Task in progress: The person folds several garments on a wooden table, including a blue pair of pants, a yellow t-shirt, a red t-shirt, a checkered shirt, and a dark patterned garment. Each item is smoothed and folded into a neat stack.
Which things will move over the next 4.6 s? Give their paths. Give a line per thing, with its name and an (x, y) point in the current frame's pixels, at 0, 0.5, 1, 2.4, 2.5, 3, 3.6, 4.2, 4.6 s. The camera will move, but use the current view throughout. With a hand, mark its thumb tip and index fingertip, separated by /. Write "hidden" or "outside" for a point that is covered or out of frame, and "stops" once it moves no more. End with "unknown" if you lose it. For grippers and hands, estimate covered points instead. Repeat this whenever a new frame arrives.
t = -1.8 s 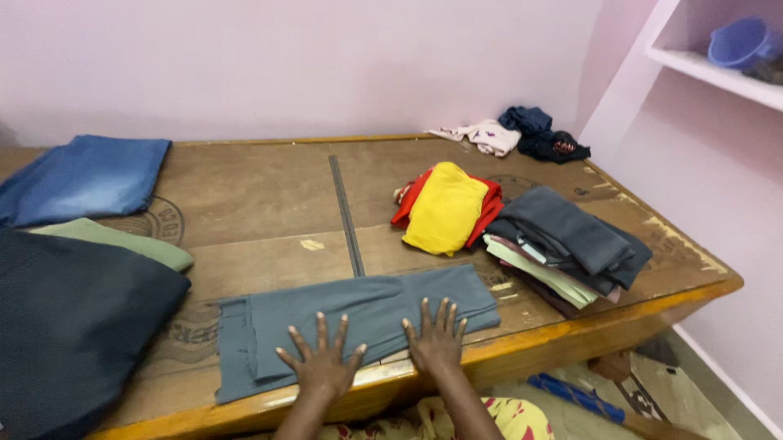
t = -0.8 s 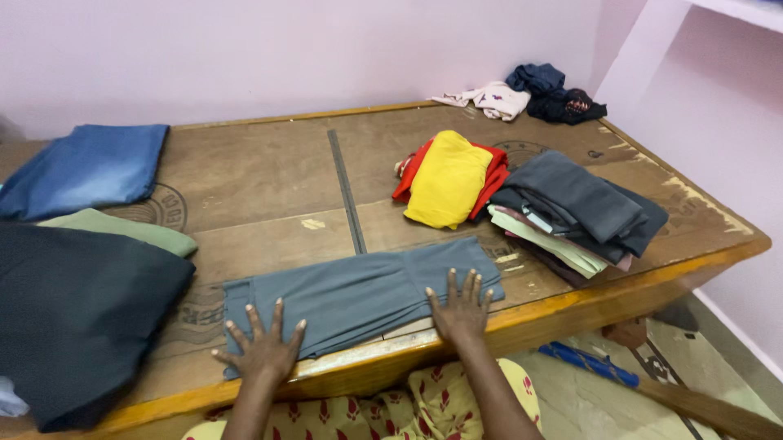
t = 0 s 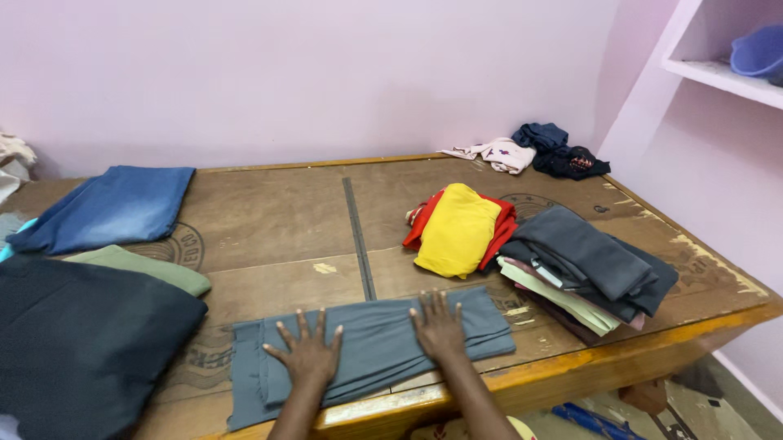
grey-blue pants: (372, 343) (372, 343) (372, 344) (296, 362) (300, 361) stops
left hand: (340, 328)/(319, 308) (278, 341)/(258, 324) (235, 335)/(234, 327) (261, 359)/(262, 337) (260, 360)/(262, 337) (321, 346)/(305, 323) (283, 364)/(264, 339) (327, 339)/(311, 317) (299, 340)/(280, 317)
right hand: (413, 312)/(424, 289) (478, 308)/(499, 291) (474, 317)/(497, 302) (313, 349)/(322, 321) (335, 338)/(342, 312) (368, 327)/(380, 305) (353, 354)/(361, 325) (328, 343)/(330, 315) (338, 329)/(347, 304)

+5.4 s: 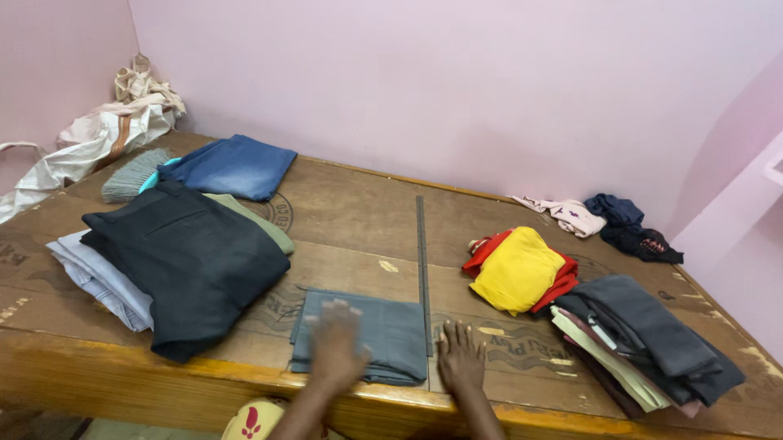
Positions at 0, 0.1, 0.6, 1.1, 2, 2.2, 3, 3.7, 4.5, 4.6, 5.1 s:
grey-blue pants: (361, 336) (361, 336) (355, 340) (385, 315) (207, 224) (221, 226) stops
yellow t-shirt: (517, 270) (517, 270) (517, 270) (517, 270) (517, 270) (517, 270) (526, 267) (429, 329) (410, 341) (395, 345) (400, 353)
left hand: (363, 349)/(351, 312) (401, 378)/(397, 335) (389, 377)/(395, 367) (385, 302)/(384, 287) (282, 275)/(265, 256) (377, 340)/(372, 326) (401, 360)/(395, 340) (381, 326)/(362, 306) (356, 317)/(338, 277) (333, 301)/(320, 272) (394, 348)/(375, 317)
right hand: (441, 338)/(448, 321) (443, 339)/(451, 324) (440, 341)/(449, 325) (442, 341)/(451, 324) (437, 342)/(446, 326) (440, 345)/(449, 327) (527, 280)/(523, 286) (395, 398)/(390, 389) (473, 355)/(480, 359) (476, 373)/(487, 378) (447, 323)/(449, 326)

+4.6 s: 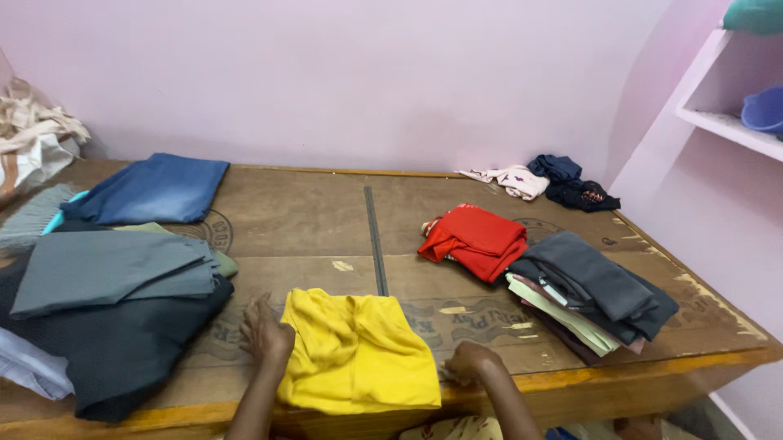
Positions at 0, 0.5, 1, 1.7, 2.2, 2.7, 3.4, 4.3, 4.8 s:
yellow t-shirt: (358, 351) (365, 357) (365, 352) (352, 342) (354, 345) (345, 347) (360, 352) (389, 355) (397, 360)
left hand: (287, 320)/(267, 293) (357, 355)/(333, 327) (350, 353)/(334, 325) (213, 325)/(184, 308) (356, 366)/(338, 334) (356, 366)/(338, 333) (375, 383)/(365, 354) (323, 346)/(301, 338) (300, 322)/(291, 319)
right hand: (447, 359)/(458, 361) (410, 316)/(413, 318) (382, 341)/(407, 318) (526, 338)/(540, 333) (408, 331)/(416, 309) (480, 336)/(507, 321) (503, 337)/(499, 320) (475, 321)/(487, 307) (477, 324)/(488, 310)

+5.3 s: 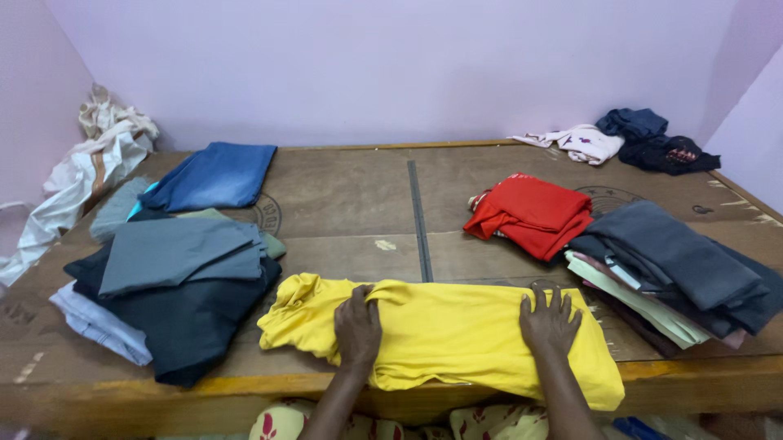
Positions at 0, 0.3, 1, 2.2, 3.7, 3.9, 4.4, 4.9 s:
yellow t-shirt: (438, 334) (445, 333) (417, 339) (433, 334) (417, 337) stops
left hand: (374, 301)/(368, 290) (380, 329)/(358, 299) (235, 390)/(243, 366) (307, 304)/(283, 302) (265, 412)/(241, 406) outside/(262, 416) (262, 427)/(250, 419) (280, 379)/(271, 365)
right hand: (525, 299)/(539, 284) (525, 297)/(538, 282) (518, 292)/(532, 278) (325, 356)/(327, 329) (291, 433)/(273, 422) (282, 426)/(282, 419) outside/(288, 427) (290, 421)/(273, 360)

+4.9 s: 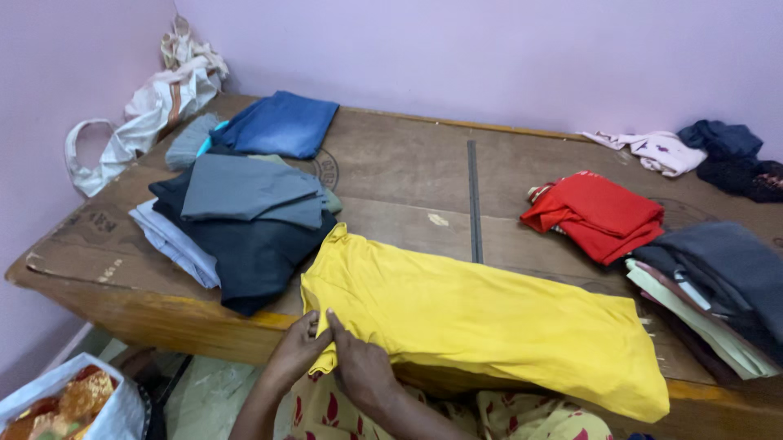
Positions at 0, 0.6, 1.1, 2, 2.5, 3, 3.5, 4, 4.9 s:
yellow t-shirt: (473, 318) (484, 323) (483, 314) (491, 322) (486, 320) (490, 321) (480, 316) (465, 315) (462, 313)
left hand: (331, 329)/(322, 315) (353, 272)/(347, 257) (370, 291)/(353, 271) (439, 338)/(434, 305) (424, 325)/(405, 313) (423, 352)/(421, 342) (417, 306)/(405, 285) (420, 317)/(410, 288) (423, 316)/(412, 287)
right hand: (340, 369)/(333, 310) (457, 294)/(471, 273) (417, 304)/(421, 291) (469, 298)/(472, 282) (460, 309)/(451, 292) (469, 287)/(460, 287) (415, 310)/(425, 286) (514, 304)/(536, 290) (640, 388)/(642, 412)

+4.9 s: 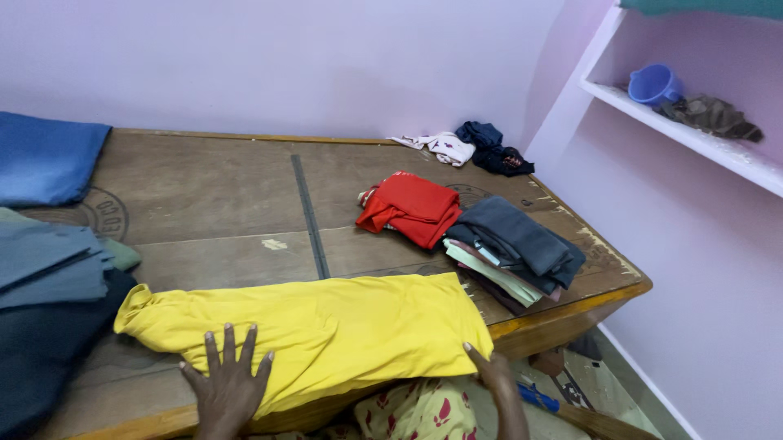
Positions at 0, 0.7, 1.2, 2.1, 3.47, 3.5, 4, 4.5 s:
yellow t-shirt: (312, 336) (271, 332) (271, 337) (335, 329) (325, 332) (324, 333) (315, 334) (314, 332)
left hand: (269, 355)/(250, 328) (261, 354)/(242, 325) (256, 359)/(235, 324) (244, 318)/(243, 292) (280, 331)/(276, 317) (265, 324)/(265, 316) (325, 357)/(319, 323) (304, 397)/(296, 357)
right hand: (466, 346)/(472, 364) (296, 333)/(286, 304) (310, 317)/(320, 294) (433, 305)/(436, 293) (314, 358)/(311, 313) (292, 374)/(292, 325) (311, 332)/(308, 303) (341, 287)/(347, 273)

